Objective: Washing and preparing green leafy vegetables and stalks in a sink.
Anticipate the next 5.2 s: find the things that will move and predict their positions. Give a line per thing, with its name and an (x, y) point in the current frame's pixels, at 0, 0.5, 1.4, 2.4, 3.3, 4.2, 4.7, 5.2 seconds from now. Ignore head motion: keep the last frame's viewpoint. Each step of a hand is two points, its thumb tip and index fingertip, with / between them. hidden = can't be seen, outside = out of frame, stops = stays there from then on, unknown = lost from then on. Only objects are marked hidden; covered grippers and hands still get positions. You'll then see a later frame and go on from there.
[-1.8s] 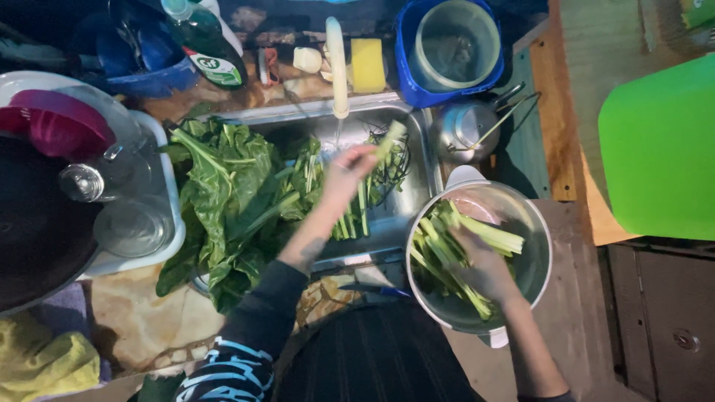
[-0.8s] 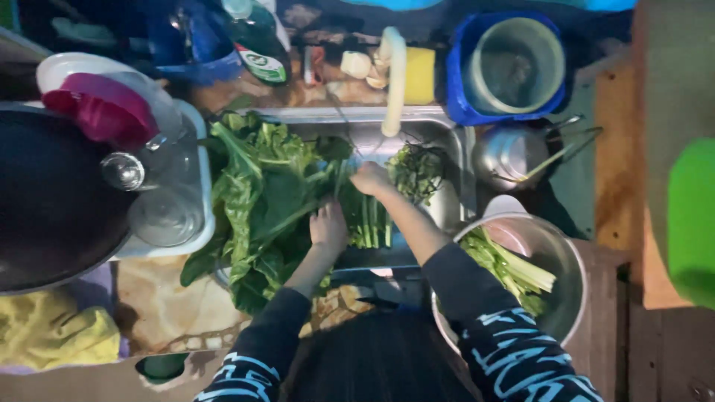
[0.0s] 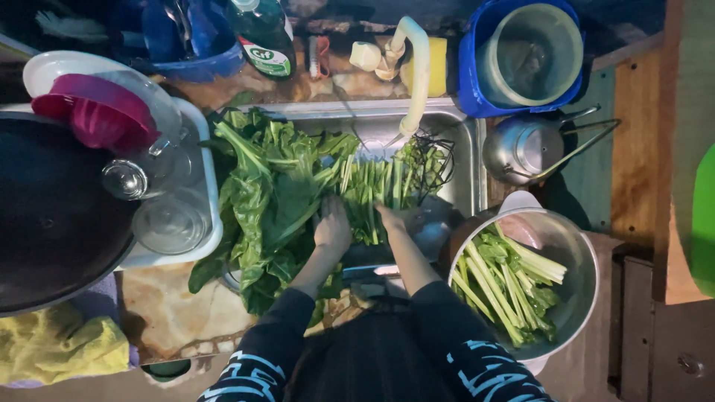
bunch of chard stalks: (371, 192) (376, 192) (384, 189) (352, 174) (341, 174) (343, 176) (343, 174) (355, 181)
left hand: (343, 223)/(336, 197) (354, 225)/(342, 201) (365, 230)/(374, 198) (360, 157)/(360, 147) (361, 159)/(352, 149) (367, 166)/(360, 149) (358, 158)/(360, 149) (373, 168)/(374, 166)
right hand: (376, 206)/(387, 219) (381, 202)/(407, 201) (381, 201)/(392, 195) (366, 162)/(368, 161) (363, 126)/(363, 116) (356, 107)/(357, 129) (353, 133)/(364, 125) (364, 114)/(367, 123)

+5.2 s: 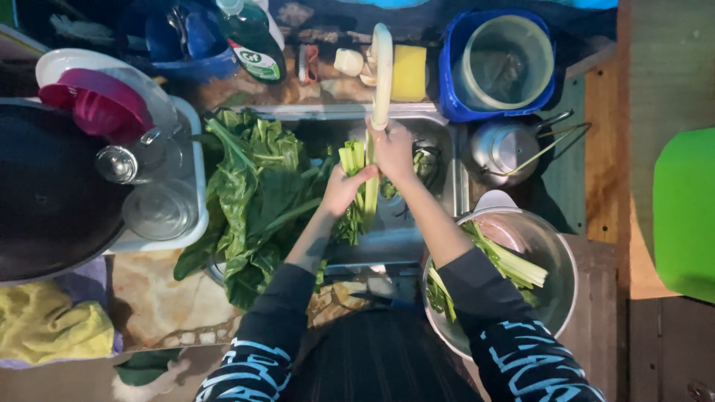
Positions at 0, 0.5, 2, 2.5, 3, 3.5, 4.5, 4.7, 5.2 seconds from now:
bunch of chard stalks: (361, 173) (365, 156) (364, 159) (375, 153) (378, 152) (395, 136) (488, 139) (554, 210) (509, 245)
left hand: (374, 170)/(375, 169) (379, 150)/(378, 147) (370, 158)/(371, 157) (367, 154)/(372, 154) (368, 162)/(370, 161) (370, 154)/(374, 161) (369, 138)/(368, 140) (370, 130)/(372, 126) (375, 127)/(387, 116)
right hand: (368, 119)/(371, 128) (395, 93)/(381, 93) (356, 143)/(363, 145) (371, 129)/(374, 119) (371, 118)/(377, 135) (387, 96)/(391, 93) (485, 132)/(472, 134) (559, 207)/(539, 203) (507, 265)/(520, 245)

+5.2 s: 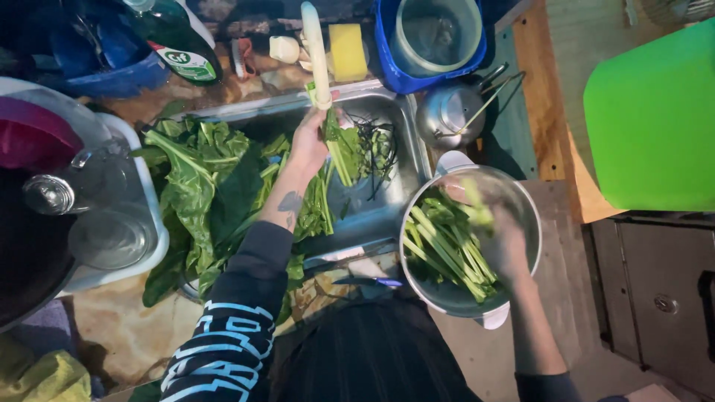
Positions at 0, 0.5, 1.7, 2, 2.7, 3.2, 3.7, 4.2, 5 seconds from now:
bunch of chard stalks: (475, 207) (470, 230) hidden hidden hidden hidden hidden hidden hidden
leafy chard stalk: (344, 147) (326, 141) (321, 160) (322, 162) (337, 159) (336, 150) (331, 150) (318, 153) (316, 141)
pale green chard stalk: hidden hidden (296, 147) (297, 146) (307, 159) (307, 161) (298, 162) stops
left hand: (323, 108)/(333, 96) (310, 112)/(332, 102) (307, 127)/(308, 121) (309, 129)/(311, 125) (313, 128)/(317, 128) (318, 134)/(322, 130) (306, 132)/(306, 127) (330, 149)/(318, 132) (304, 138)/(302, 133)
right hand: (476, 227)/(485, 204) (338, 161)/(350, 132) (310, 117)/(315, 114) (315, 113)/(315, 116) (330, 105)/(321, 98) (317, 105)/(317, 105) (335, 90)/(314, 106) (323, 85)/(315, 101) (329, 103)/(328, 109)

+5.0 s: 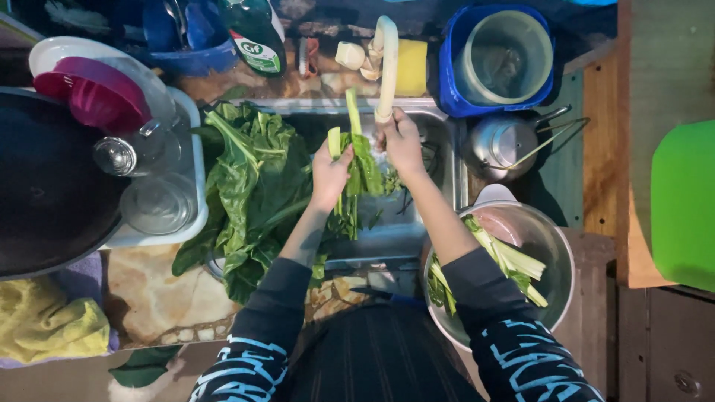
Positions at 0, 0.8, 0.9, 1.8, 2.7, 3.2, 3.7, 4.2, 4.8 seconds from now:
leafy chard stalk: (362, 151) (367, 146) (366, 147) (363, 158) (423, 137) (551, 234) (528, 254) (519, 255) hidden
pale green chard stalk: (337, 168) (343, 163) (342, 165) (339, 188) (356, 164) (376, 151) (380, 147) (369, 147) (514, 160)
left hand: (352, 146)/(350, 141) (356, 133)/(354, 127) (355, 136)/(357, 131) (359, 169)/(357, 169) (366, 120)/(370, 127) (383, 97)/(387, 106) (379, 110)/(390, 115) (373, 120)/(383, 125) (343, 167)/(336, 160)
right hand: (381, 116)/(377, 122) (381, 122)/(380, 138) (379, 124)/(375, 134) (399, 105)/(389, 105) (418, 111)/(418, 110) (548, 218)/(540, 226) (501, 215)/(503, 205) (378, 113)/(375, 105) (555, 145)/(555, 133)

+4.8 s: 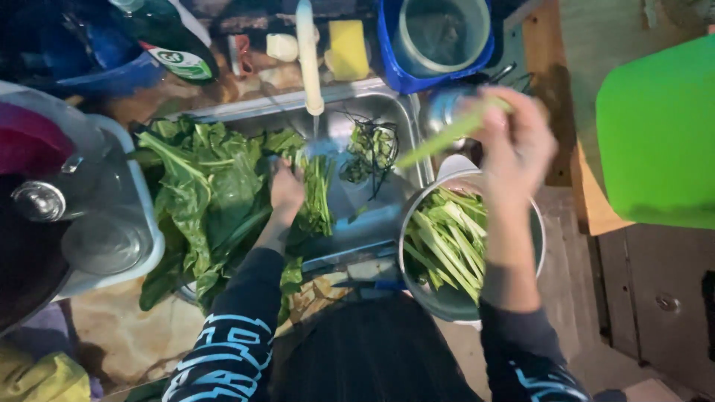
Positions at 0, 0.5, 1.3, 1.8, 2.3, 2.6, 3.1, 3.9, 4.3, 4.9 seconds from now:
pale green chard stalk: (452, 134) (492, 208) (474, 218) hidden hidden hidden hidden hidden hidden hidden
thin leafy chard stalks: (297, 173) (295, 169) (295, 140) (294, 144) (303, 153) (302, 140) (323, 93) (332, 102) (337, 106) (352, 99)
left hand: (300, 167)/(292, 161) (296, 165)/(288, 159) (301, 128)/(291, 121) (298, 159)/(304, 154) (302, 153)/(317, 159) (303, 151)/(313, 152) (313, 127)/(319, 134) (298, 133)/(298, 124) (289, 132)/(295, 119) (292, 141)/(296, 135)
right hand: (491, 109)/(489, 96) (455, 197)/(470, 179) (299, 146)/(295, 136) (296, 138)/(285, 137) (297, 132)/(294, 128) (300, 106)/(296, 127) (318, 85)/(317, 79) (317, 117)/(320, 102) (323, 126)/(325, 109) (332, 114)/(338, 99)

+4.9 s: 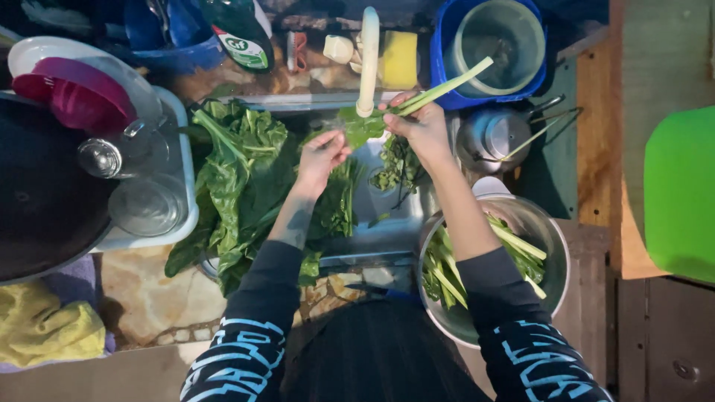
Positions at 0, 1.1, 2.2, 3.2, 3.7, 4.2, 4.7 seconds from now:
thin leafy chard stalks: (408, 107) (524, 239) hidden hidden hidden hidden hidden
small green chard leaf: hidden hidden (346, 167) (350, 146) (344, 141) (374, 107) (371, 105)
left hand: (341, 137)/(345, 132) (392, 117)/(394, 105) (342, 205)/(334, 183) (336, 144)/(330, 136) (321, 136)/(324, 132) (369, 143)/(364, 133) (374, 126)/(374, 115)
right hand: (388, 118)/(396, 104) (532, 256)/(531, 228) (350, 136)/(347, 134) (360, 138)/(356, 129) (364, 143)/(359, 126) (373, 113)/(373, 110) (349, 122)/(359, 110)

